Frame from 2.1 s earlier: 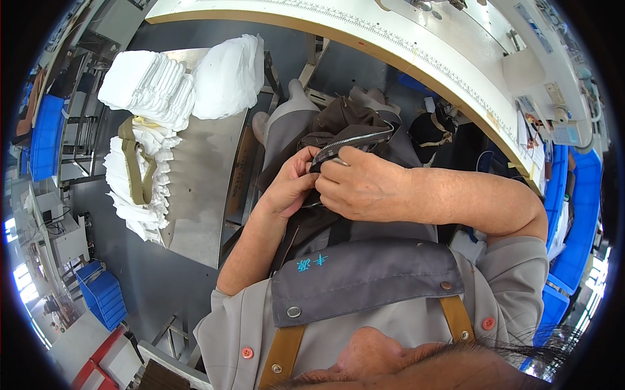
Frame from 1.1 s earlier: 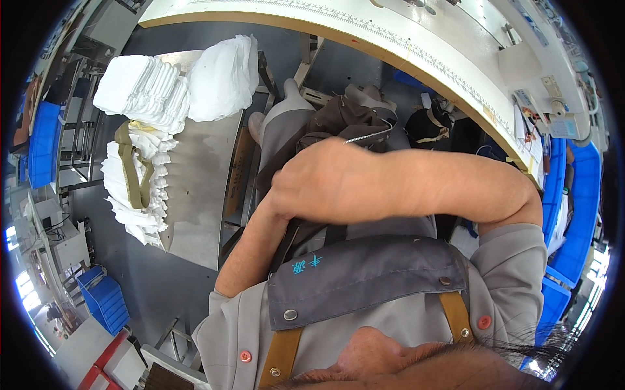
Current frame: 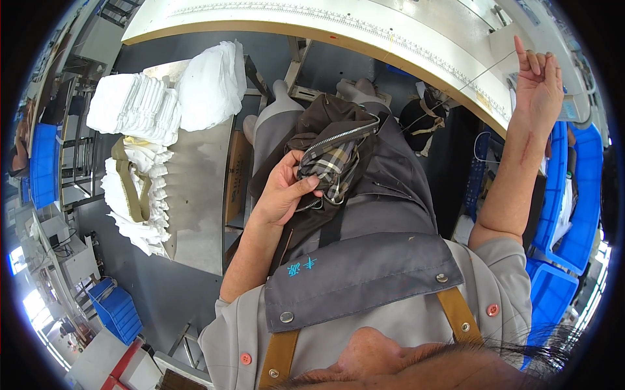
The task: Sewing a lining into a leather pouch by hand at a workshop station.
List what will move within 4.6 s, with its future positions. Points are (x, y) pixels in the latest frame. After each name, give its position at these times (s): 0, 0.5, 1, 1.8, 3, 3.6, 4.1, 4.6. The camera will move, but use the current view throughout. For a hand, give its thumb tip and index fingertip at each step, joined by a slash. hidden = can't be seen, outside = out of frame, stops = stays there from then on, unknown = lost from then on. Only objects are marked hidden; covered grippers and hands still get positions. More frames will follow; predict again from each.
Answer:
needle with thin thread: (503, 60) (414, 133) (339, 175) (336, 174) hidden hidden hidden hidden
right hand: (549, 56)/(545, 61) (437, 112)/(428, 107) (356, 183)/(348, 176) (358, 183)/(343, 175) (345, 175)/(338, 171) (355, 173)/(346, 164) (346, 179)/(340, 172) (344, 181)/(338, 175)

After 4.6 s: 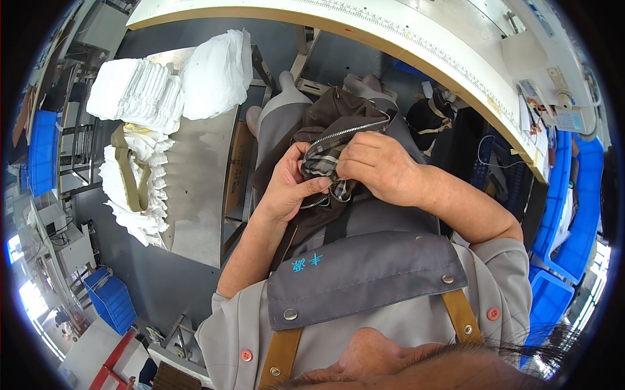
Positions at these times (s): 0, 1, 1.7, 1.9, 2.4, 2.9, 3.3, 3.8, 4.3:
brown zippered pouch with plaid lining: (327, 144) (329, 132) (331, 120) (332, 145) (337, 145) (337, 145) (333, 136) (335, 146) (334, 147)
left hand: (329, 180)/(317, 152) (323, 174)/(319, 151) (323, 181)/(320, 157) (326, 169)/(321, 151) (333, 173)/(325, 153) (331, 173)/(319, 149) (342, 186)/(340, 180) (343, 210)/(346, 202) (344, 206)/(354, 196)
right hand: (352, 177)/(347, 171) (338, 199)/(335, 190) (295, 200)/(298, 198) (399, 93)/(390, 101) (582, 128)/(580, 130) (380, 177)/(381, 158) (355, 187)/(356, 182) (358, 196)/(353, 189) (365, 197)/(359, 188)

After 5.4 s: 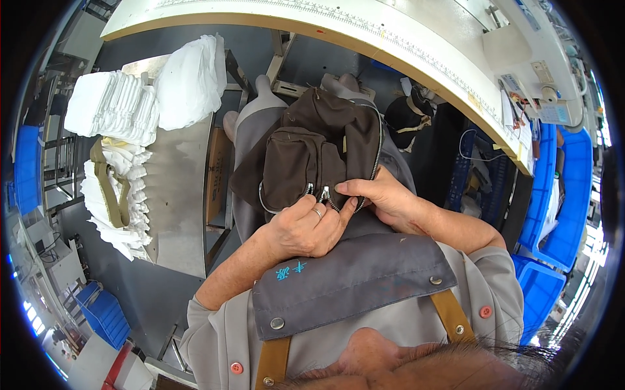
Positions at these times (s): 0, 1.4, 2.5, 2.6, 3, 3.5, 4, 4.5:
brown zippered pouch with plaid lining: (314, 154) (304, 162) (312, 152) stops
needle with thin thread: hidden hidden (322, 192) (320, 169) (329, 174) (340, 180) (332, 181) (332, 179)
left hand: (336, 212)/(349, 201) (323, 195)/(308, 164) (314, 180)/(304, 157) (314, 180)/(303, 157) (317, 182)/(305, 159) stops
right hand: (338, 185)/(336, 174) (306, 162)/(310, 150) (336, 206)/(331, 202) (336, 184)/(330, 174) (356, 180)/(361, 169) (360, 182)/(355, 173) (355, 184)/(344, 178) (355, 183)/(346, 176)

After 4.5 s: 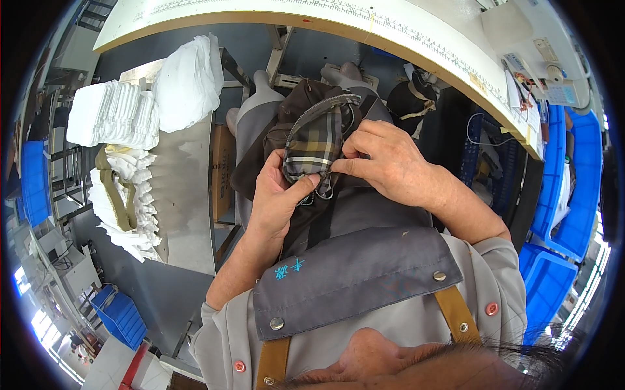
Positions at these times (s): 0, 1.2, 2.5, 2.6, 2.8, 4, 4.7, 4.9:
left hand: (318, 175)/(304, 151) (323, 181)/(307, 151) (322, 189)/(300, 157) (321, 190)/(299, 157) (319, 184)/(299, 153) stops
right hand: (354, 174)/(344, 167) (339, 165)/(334, 165) (337, 169)/(330, 169) (337, 170)/(330, 170) (334, 167)/(328, 166) (330, 171)/(327, 164) (334, 164)/(333, 163) (335, 168)/(332, 166)

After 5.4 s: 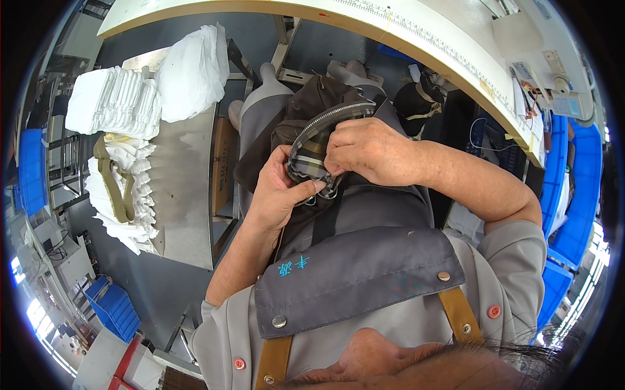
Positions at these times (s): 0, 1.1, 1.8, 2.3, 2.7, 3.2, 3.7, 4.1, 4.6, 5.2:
brown zippered pouch with plaid lining: (309, 141) (311, 142) (304, 131) (301, 144) (303, 158) (310, 118) (291, 114) stops
black plastic tool drawer: hidden hidden hidden hidden hidden hidden (159, 52) (157, 60) (157, 68) (155, 76)
left hand: (324, 185)/(305, 150) (318, 181)/(305, 149) (308, 180)/(302, 143) (308, 185)/(293, 152) (160, 57)/(184, 54) (138, 30)/(180, 2) (136, 75)/(154, 61) (141, 91)/(148, 78) (146, 98)/(151, 81) (143, 103)/(149, 85)
right hand: (341, 171)/(338, 168) (373, 144)/(366, 125) (337, 170)/(339, 163) (344, 181)/(340, 174) (341, 158)/(327, 150) (348, 137)/(327, 111) (253, 81)/(238, 62) (178, 34)/(172, 31) (178, 36)/(160, 38) (172, 50)/(172, 55)

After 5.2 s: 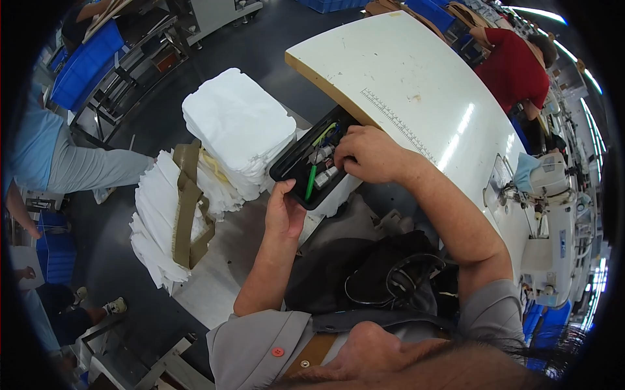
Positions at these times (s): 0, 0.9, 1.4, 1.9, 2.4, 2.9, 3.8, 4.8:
brown zippered pouch with plaid lining: (393, 273) (393, 273) (393, 273) (393, 273) (393, 273) (384, 271) (385, 280) (386, 284)
small metal thimble: hidden hidden hidden (349, 140) (457, 249) hidden hidden hidden
left hand: (291, 181)/(296, 161) (284, 193)/(287, 172) (281, 192)/(285, 173) (283, 177)/(292, 167) (329, 108)/(348, 108) (371, 241)/(372, 227) (398, 302)/(400, 296) (392, 315)/(394, 306)
right hand: (351, 163)/(343, 162) (359, 160)/(339, 145) (362, 134)/(354, 124) (356, 143)/(355, 135) (463, 249)/(457, 242) (419, 293)/(422, 277) (424, 306)/(423, 301) (413, 316)/(415, 316)

